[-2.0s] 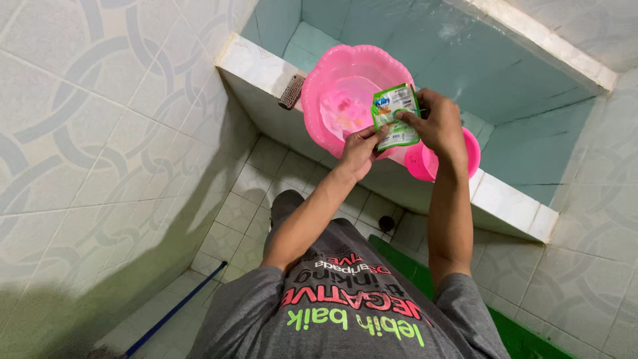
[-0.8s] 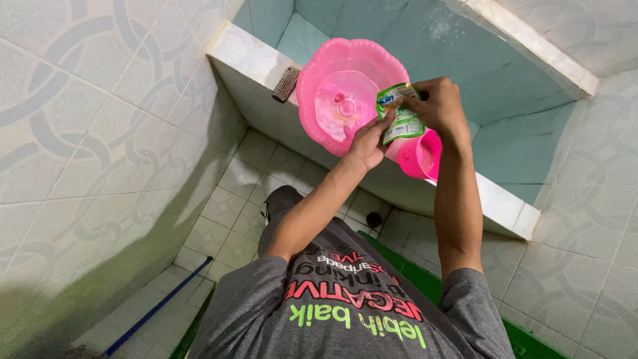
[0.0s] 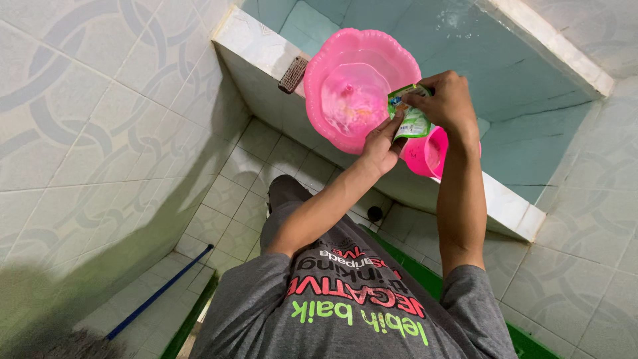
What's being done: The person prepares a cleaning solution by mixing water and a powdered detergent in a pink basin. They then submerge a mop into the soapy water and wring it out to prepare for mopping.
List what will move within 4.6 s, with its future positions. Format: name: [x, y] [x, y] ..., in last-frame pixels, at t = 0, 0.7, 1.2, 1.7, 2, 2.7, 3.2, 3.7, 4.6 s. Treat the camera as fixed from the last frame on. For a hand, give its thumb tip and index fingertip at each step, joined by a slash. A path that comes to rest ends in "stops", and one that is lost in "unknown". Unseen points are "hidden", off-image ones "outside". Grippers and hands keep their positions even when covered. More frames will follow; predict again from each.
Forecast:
green and white detergent sachet: [410, 112] [410, 116] [408, 117] [415, 121] [400, 102] [400, 98] [404, 100] [403, 103] [397, 87]
left hand: [395, 116]/[403, 114] [398, 119]/[403, 115] [397, 117]/[404, 119] [403, 142]/[407, 141] [395, 132]/[398, 125] [388, 126]/[393, 127] [387, 128]/[393, 127] [387, 127]/[395, 127] [383, 108]/[385, 111]
right hand: [407, 98]/[413, 90] [402, 110]/[409, 97] [399, 107]/[406, 97] [406, 100]/[417, 100] [412, 118]/[418, 106] [399, 125]/[412, 109] [418, 109]/[418, 120] [409, 108]/[409, 111] [409, 100]/[407, 107]

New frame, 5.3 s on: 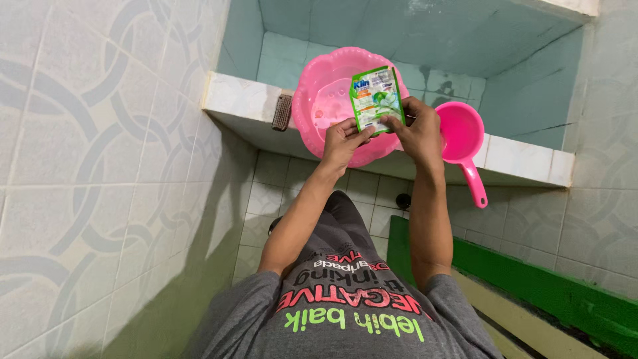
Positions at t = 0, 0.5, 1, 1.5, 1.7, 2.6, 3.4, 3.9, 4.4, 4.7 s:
green and white detergent sachet: [377, 101] [375, 101] [379, 100] [385, 111] [384, 111] [390, 113] [392, 114] [385, 119] [388, 116] [392, 118]
left hand: [371, 130]/[371, 123] [369, 127]/[370, 122] [366, 126]/[374, 128] [377, 135]/[380, 136] [380, 140]/[382, 133] [384, 135]/[390, 132] [383, 134]/[389, 142] [385, 140]/[386, 130] [379, 131]/[383, 128] [381, 135]/[384, 134]
right hand: [384, 118]/[392, 109] [384, 121]/[392, 112] [373, 127]/[383, 103] [391, 113]/[391, 115] [388, 127]/[394, 112] [390, 131]/[399, 121] [391, 122]/[393, 117] [392, 135]/[397, 122] [399, 127]/[405, 119] [395, 131]/[404, 121]

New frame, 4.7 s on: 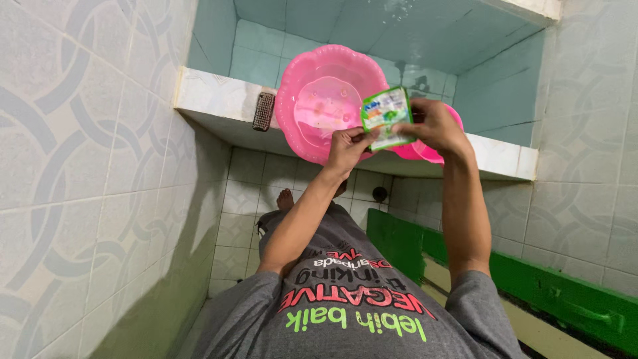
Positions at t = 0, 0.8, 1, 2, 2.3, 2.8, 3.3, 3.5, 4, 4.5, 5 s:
green and white detergent sachet: [388, 118] [389, 118] [387, 119] [384, 103] [384, 103] [386, 109] [384, 110] [382, 106] [379, 103] [385, 113] [379, 112]
right hand: [392, 131]/[400, 120] [393, 129]/[396, 113] [396, 126]/[399, 119] [383, 133]/[392, 117] [385, 125]/[389, 117] [397, 124]/[406, 123] [398, 113]/[404, 122] [384, 136]/[393, 113] [382, 119]/[384, 120] [382, 131]/[382, 123] [385, 137]/[389, 118]

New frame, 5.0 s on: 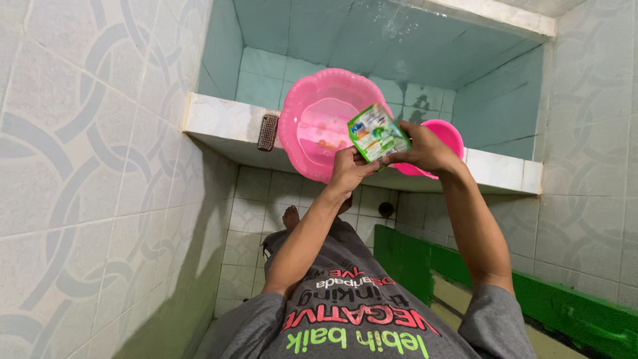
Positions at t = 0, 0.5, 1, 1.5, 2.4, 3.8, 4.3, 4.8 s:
green and white detergent sachet: [378, 134] [380, 129] [383, 136] [392, 145] [387, 143] [379, 132] stops
left hand: [380, 161]/[379, 149] [370, 147]/[374, 155] [372, 153]/[375, 156] [377, 157]/[379, 159] [374, 152]/[379, 153] [384, 159]/[381, 145] [376, 154]/[381, 152] [380, 153]/[382, 147]
right hand: [385, 158]/[388, 140] [395, 138]/[396, 145] [395, 139]/[399, 145] [393, 145]/[397, 142] [388, 145]/[390, 135] [391, 151]/[394, 141] [381, 151]/[392, 132] [390, 136]/[394, 140]

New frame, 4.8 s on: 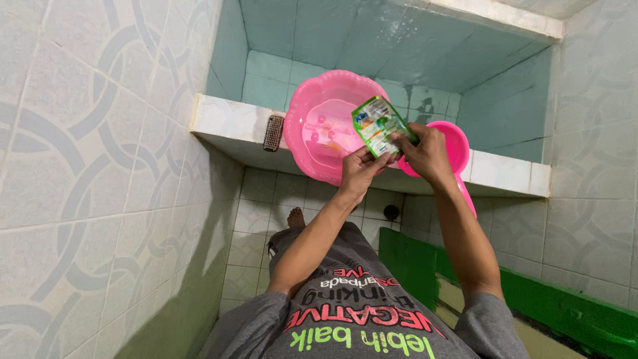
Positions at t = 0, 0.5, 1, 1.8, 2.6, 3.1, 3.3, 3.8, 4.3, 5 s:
green and white detergent sachet: [381, 128] [383, 123] [381, 143] [386, 145] [391, 152] [391, 159] [389, 158] [387, 155] [386, 151] [390, 160]
left hand: [383, 153]/[386, 147] [374, 146]/[380, 145] [377, 152]/[378, 146] [377, 153]/[382, 154] [379, 151]/[384, 153] [383, 155]/[386, 154] [379, 154]/[384, 154] [375, 151]/[381, 149] [371, 146]/[378, 146] [374, 153]/[377, 158]
right hand: [393, 136]/[398, 140] [394, 135]/[398, 135] [391, 153]/[397, 146] [390, 141]/[394, 133] [397, 144]/[396, 127] [397, 150]/[395, 137] [392, 147]/[385, 135] [379, 151]/[381, 132] [377, 143]/[379, 127] [370, 141]/[374, 138]

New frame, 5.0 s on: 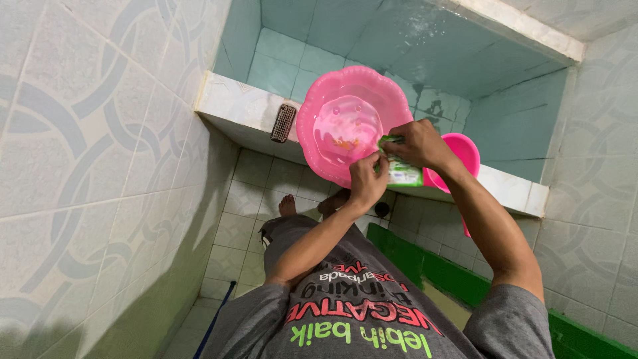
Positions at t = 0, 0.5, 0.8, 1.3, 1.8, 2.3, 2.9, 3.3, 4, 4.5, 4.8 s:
green and white detergent sachet: [402, 166] [388, 142] [391, 131] [390, 134] [391, 128] [376, 126] [328, 103] [338, 104] [371, 113] [380, 123] [384, 132]
left hand: [386, 157]/[388, 161] [374, 140]/[378, 149] [388, 157]/[384, 145] [381, 153]/[386, 157] [378, 153]/[380, 157] [374, 150]/[373, 142] [335, 129]/[332, 122] [342, 130]/[341, 123] [366, 139]/[370, 138] [371, 147]/[375, 145] [373, 147]/[375, 150]
right hand: [385, 144]/[388, 141] [412, 126]/[420, 113] [398, 154]/[401, 150] [393, 156]/[396, 151] [398, 151]/[403, 148] [404, 153]/[412, 130] [376, 132]/[376, 134] [373, 133]/[377, 134] [379, 137]/[379, 132] [378, 147]/[388, 120] [387, 142]/[387, 138]

